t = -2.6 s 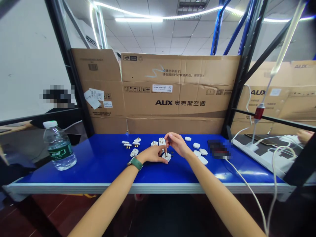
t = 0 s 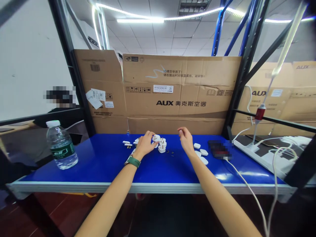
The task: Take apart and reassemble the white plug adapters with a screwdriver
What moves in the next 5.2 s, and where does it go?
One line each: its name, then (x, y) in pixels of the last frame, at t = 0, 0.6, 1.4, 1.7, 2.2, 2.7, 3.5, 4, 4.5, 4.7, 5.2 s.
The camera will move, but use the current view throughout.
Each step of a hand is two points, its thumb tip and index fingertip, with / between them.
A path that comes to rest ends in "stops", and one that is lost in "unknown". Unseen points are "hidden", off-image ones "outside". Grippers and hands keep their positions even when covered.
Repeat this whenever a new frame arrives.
white three-pin plug base: hidden hidden hidden hidden (153, 138) (161, 140) stops
white plug cover: hidden hidden (177, 141) (175, 136) (169, 136) (171, 132) (168, 140) (166, 140) (165, 142) stops
left hand: (158, 142)/(156, 136) (151, 143)/(151, 141) (145, 144)/(143, 142) (145, 146)/(143, 143) (158, 143)/(155, 135) (162, 143)/(163, 136) (164, 146)/(163, 140) (163, 144)/(165, 139) (165, 146)/(164, 141) stops
right hand: (180, 131)/(177, 131) (185, 143)/(185, 141) (178, 142)/(178, 139) (175, 135)/(175, 138) (170, 139)/(167, 134) (173, 135)/(170, 134) (167, 143)/(165, 138) (168, 144)/(164, 135) (165, 147)/(165, 141) (165, 146)/(166, 140) (165, 143)/(164, 142)

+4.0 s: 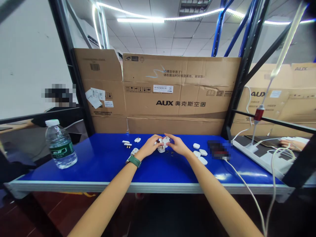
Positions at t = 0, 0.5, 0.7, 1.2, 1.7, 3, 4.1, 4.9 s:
white three-pin plug base: (161, 141) (162, 143) (162, 143) (162, 141) (162, 140) (167, 145) (163, 158) (164, 155)
white plug cover: (166, 140) (165, 142) (164, 142) (163, 141) (162, 139) (168, 146) (163, 160) (164, 158)
left hand: (163, 144)/(164, 139) (164, 146)/(164, 141) (165, 147)/(163, 142) (165, 145)/(161, 141) (166, 143)/(163, 137) (160, 149)/(162, 152) (163, 164)/(164, 156) (165, 161)/(163, 154)
right hand: (167, 144)/(164, 135) (164, 147)/(164, 141) (165, 146)/(165, 140) (164, 143)/(164, 142) (168, 145)/(161, 138) (169, 141)/(166, 142) (168, 153)/(167, 151) (170, 152)/(167, 151)

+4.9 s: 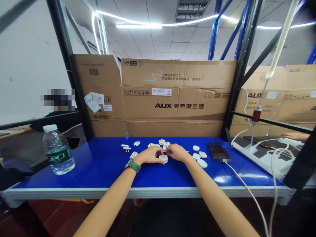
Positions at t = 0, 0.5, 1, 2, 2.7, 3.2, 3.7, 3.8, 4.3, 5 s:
right hand: (169, 154)/(166, 154) (166, 151)/(163, 151) (165, 156)/(163, 155) (165, 144)/(164, 144) (172, 135)/(173, 142) (171, 136)/(173, 142) (164, 143)/(164, 138) (164, 144)/(164, 135) (165, 141)/(166, 137) (167, 141)/(163, 133)

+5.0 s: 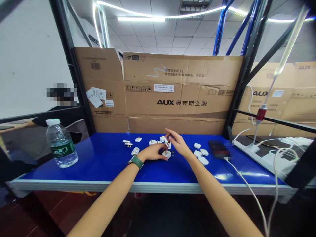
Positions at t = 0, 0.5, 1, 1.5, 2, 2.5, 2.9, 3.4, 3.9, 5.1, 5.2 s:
small screwdriver: (168, 145) (168, 145) (172, 140) hidden hidden hidden hidden hidden hidden hidden hidden
white three-pin plug base: (167, 154) (167, 154) (162, 149) stops
white plug cover: (167, 156) (167, 156) (163, 152) (161, 150) stops
white three-pin plug base: (138, 140) (138, 140) (138, 140) (141, 140) (144, 140) (147, 141) (148, 143) (150, 147) (150, 147) (153, 145) (154, 143)
white plug cover: (197, 145) (197, 145) (197, 145) (197, 145) (197, 145) (197, 145) (197, 145) hidden hidden (183, 144) (183, 144)
left hand: (168, 161)/(166, 152) (168, 161)/(166, 153) (162, 153)/(165, 148) (148, 140)/(149, 137) (144, 144)/(144, 144) (145, 143)/(147, 139) (146, 147)/(150, 145) (146, 145)/(152, 145) (152, 150)/(152, 145) (152, 145)/(153, 145) (154, 143)/(154, 143)
right hand: (169, 137)/(165, 130) (167, 140)/(164, 135) (174, 138)/(172, 138) (170, 151)/(171, 150) (172, 147)/(172, 145) (175, 144)/(174, 143) (177, 147)/(175, 146) (187, 145)/(187, 143) (192, 146)/(190, 144) (184, 147)/(184, 143) (184, 147)/(184, 143)

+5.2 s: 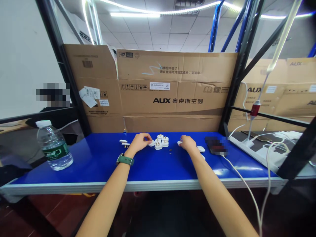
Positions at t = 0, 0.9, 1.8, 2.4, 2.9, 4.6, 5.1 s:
white three-pin plug base: (151, 142) (159, 138) (161, 138) stops
white plug cover: (180, 142) (167, 135) (163, 137) (162, 139) (162, 140) (163, 141) (164, 138)
left hand: (151, 142)/(151, 142) (158, 137)/(156, 138) (163, 142)/(159, 136) (163, 144)/(160, 138) (163, 141)/(161, 137) (163, 145)/(163, 140) (162, 142)/(162, 138)
right hand: (181, 145)/(181, 140) (165, 137)/(166, 134) (161, 141)/(163, 136) (162, 141)/(162, 138) (162, 144)/(159, 140) unknown

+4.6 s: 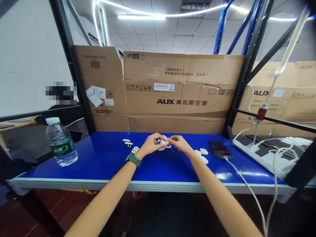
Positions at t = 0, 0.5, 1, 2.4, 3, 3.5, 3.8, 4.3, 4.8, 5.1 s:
small screwdriver: hidden hidden hidden hidden hidden hidden hidden hidden (168, 142) (171, 137)
white three-pin plug base: (164, 142) (165, 140) (165, 141) (167, 154) (167, 154) (166, 151) stops
white plug cover: (166, 142) (167, 139) (167, 142) (167, 157) (167, 157) (167, 154) stops
left hand: (166, 145)/(165, 141) (165, 143)/(165, 139) (164, 142)/(165, 139) (161, 147)/(171, 144) (162, 151)/(170, 151) (167, 156)/(166, 150) (167, 155)/(166, 149) (166, 156)/(166, 149) (165, 155)/(167, 149) (165, 156)/(168, 151)

